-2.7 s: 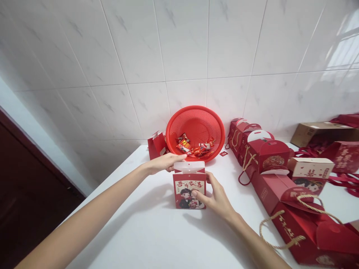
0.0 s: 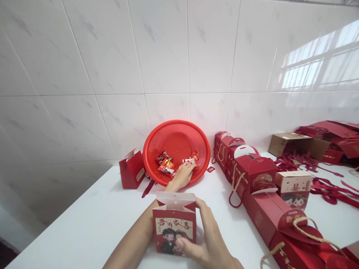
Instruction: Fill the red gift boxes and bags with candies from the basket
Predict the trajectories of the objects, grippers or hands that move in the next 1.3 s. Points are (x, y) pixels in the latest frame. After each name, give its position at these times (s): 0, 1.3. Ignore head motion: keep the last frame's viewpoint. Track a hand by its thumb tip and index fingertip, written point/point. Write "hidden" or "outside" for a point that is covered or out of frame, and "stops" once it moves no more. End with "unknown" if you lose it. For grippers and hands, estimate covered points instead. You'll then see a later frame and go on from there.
left hand: (191, 172)/(198, 168) (178, 167)/(183, 162)

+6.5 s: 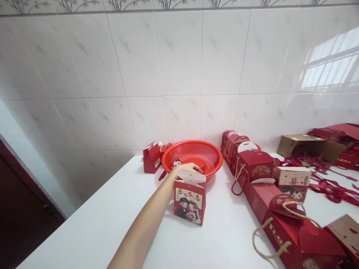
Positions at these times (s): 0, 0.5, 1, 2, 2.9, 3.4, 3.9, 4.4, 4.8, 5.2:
red gift box with cartoon couple: (190, 200) (190, 200) (190, 200) (190, 200) (190, 200) (190, 200) (190, 200) (190, 200) (197, 202) (187, 211)
red plastic basket: (192, 159) (192, 159) (191, 158) (192, 154) (194, 154) (196, 153) (198, 154) (196, 154) (193, 153) (193, 152)
small white and red candy carton: hidden hidden hidden hidden (197, 170) (201, 170) (206, 170) (212, 170) (222, 182) (211, 194)
left hand: (200, 176)/(204, 176) (201, 179)/(203, 173) (198, 177)/(203, 172) (199, 165)/(189, 151) unknown

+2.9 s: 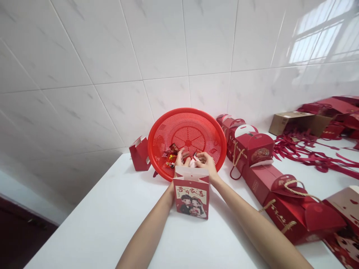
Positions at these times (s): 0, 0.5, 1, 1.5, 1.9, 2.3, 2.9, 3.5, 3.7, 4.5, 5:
red gift box with cartoon couple: (191, 196) (191, 196) (191, 196) (191, 196) (197, 200) (187, 212) stops
red plastic basket: (188, 145) (189, 144) (192, 144) (190, 144) (187, 144) (186, 143) (184, 148) (184, 155) stops
small white and red candy carton: (193, 162) (197, 162) (202, 161) (209, 161) (221, 175) (211, 189) (218, 176) (218, 177) (218, 176) (220, 175) (222, 174)
right hand: (195, 163)/(197, 157) (201, 157)/(203, 154) unknown

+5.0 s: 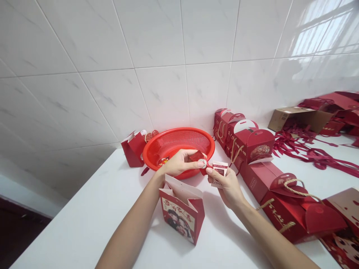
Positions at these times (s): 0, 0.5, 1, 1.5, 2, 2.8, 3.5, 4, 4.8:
small white and red candy carton: (219, 174) (218, 174) (194, 152) (177, 146) stops
bunch of wrapped candies: (174, 158) (174, 158) (174, 158) (174, 158) (193, 163) (198, 159) (189, 160) (187, 168) (194, 164)
left hand: (208, 164)/(207, 161) (184, 167)/(181, 170) (182, 176)/(187, 175) (191, 162)/(190, 152) (197, 167)/(198, 156) (196, 165)/(196, 146) (188, 158)/(191, 145) (178, 179)/(183, 169) (188, 182)/(194, 173)
right hand: (207, 168)/(210, 172) (215, 164)/(210, 169) (203, 159)/(202, 145) (203, 167)/(200, 159) (200, 167)/(198, 162) (206, 156)/(207, 157) (193, 155)/(196, 159) (192, 169)/(191, 166) (195, 162)/(197, 164)

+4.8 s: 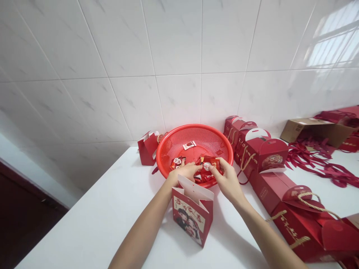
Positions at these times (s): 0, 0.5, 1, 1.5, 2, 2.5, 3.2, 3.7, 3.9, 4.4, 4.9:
red gift box with cartoon couple: (192, 214) (192, 214) (192, 214) (192, 214) (192, 214) (192, 214) (201, 189) (204, 185) stops
red plastic basket: (195, 155) (198, 152) (200, 151) (200, 151) (204, 151) stops
bunch of wrapped candies: (206, 167) (212, 162) (208, 162) (207, 163) (208, 162) (210, 158) (219, 153) (215, 155) (209, 161) (208, 162) (206, 165)
left hand: (197, 184)/(204, 176) (206, 171)/(211, 158) (205, 153)/(200, 149) (208, 156)/(203, 148) (210, 157)/(205, 149) (203, 146)/(203, 144) (199, 178)/(206, 178) (202, 175)/(208, 167) (203, 176)/(209, 165) (204, 177)/(207, 166) (204, 177)/(205, 167)
right hand: (208, 164)/(209, 167) (219, 157)/(219, 157) (217, 160)/(215, 158) (217, 159)/(216, 157) (215, 160)/(215, 157) (219, 158)/(216, 154) (230, 153)/(230, 150) (223, 155)/(222, 153) (215, 160)/(212, 159) (218, 160)/(213, 158) (210, 164)/(204, 160)

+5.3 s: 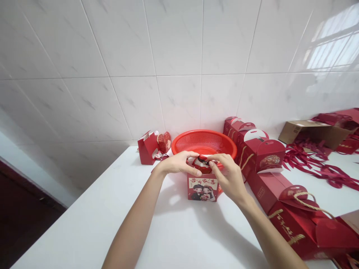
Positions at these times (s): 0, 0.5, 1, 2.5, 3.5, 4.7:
small red wrapped candy: (219, 191) (225, 187) (230, 167) hidden hidden hidden
left hand: (203, 176)/(208, 164) (204, 174)/(208, 162) (204, 153)/(200, 168) (199, 167)/(201, 162) (196, 171)/(196, 169) (201, 171)/(194, 166)
right hand: (211, 162)/(206, 160) (227, 183)/(225, 183) (226, 172)/(230, 167) (215, 164)/(217, 159) (215, 163)/(213, 163) (213, 167)/(213, 165)

